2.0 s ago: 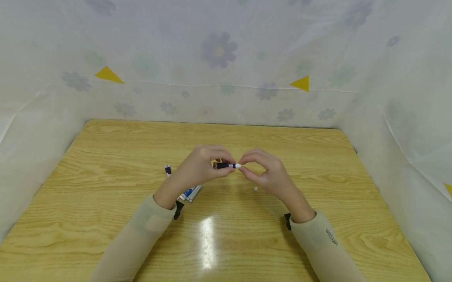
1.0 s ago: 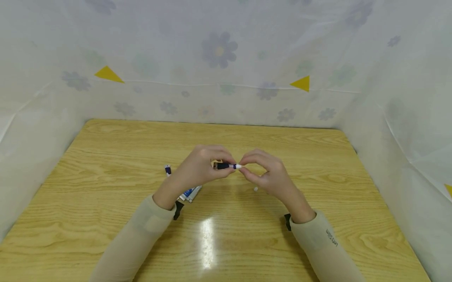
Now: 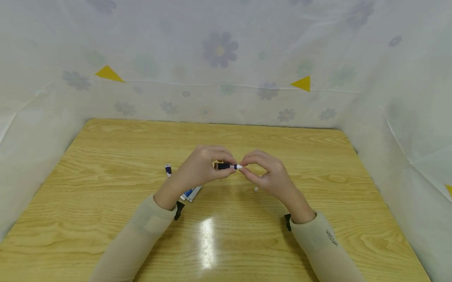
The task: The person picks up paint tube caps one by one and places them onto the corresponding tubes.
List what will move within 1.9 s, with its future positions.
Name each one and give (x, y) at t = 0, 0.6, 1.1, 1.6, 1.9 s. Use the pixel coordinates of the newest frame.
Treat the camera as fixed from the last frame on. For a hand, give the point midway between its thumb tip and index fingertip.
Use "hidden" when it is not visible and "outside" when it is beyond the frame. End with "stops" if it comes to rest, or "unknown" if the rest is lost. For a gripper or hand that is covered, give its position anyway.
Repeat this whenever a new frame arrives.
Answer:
black paint tube: (225, 166) (226, 165) (222, 163) (210, 156) (207, 155)
small white cap: (239, 167) (241, 165) (238, 163) (223, 156) (220, 156)
left hand: (238, 170) (239, 168) (235, 166) (222, 160) (219, 159)

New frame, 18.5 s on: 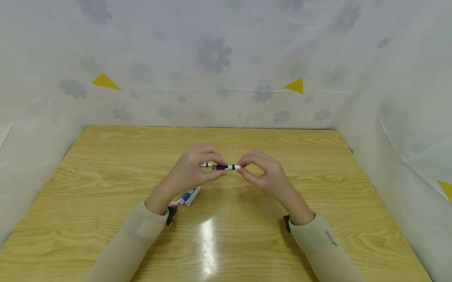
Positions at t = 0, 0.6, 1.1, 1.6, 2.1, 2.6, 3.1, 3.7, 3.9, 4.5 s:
purple paint tube: (224, 167) (221, 165) (224, 167) (223, 166) (224, 167) (223, 167) (224, 167) (220, 165) (214, 160) (206, 156)
small white cap: (238, 167) (235, 165) (238, 167) (237, 166) (238, 167) (237, 167) (238, 167) (234, 165) (228, 160) (219, 156)
left hand: (228, 172) (226, 170) (228, 171) (227, 171) (228, 172) (228, 172) (228, 171) (225, 168) (219, 164) (212, 160)

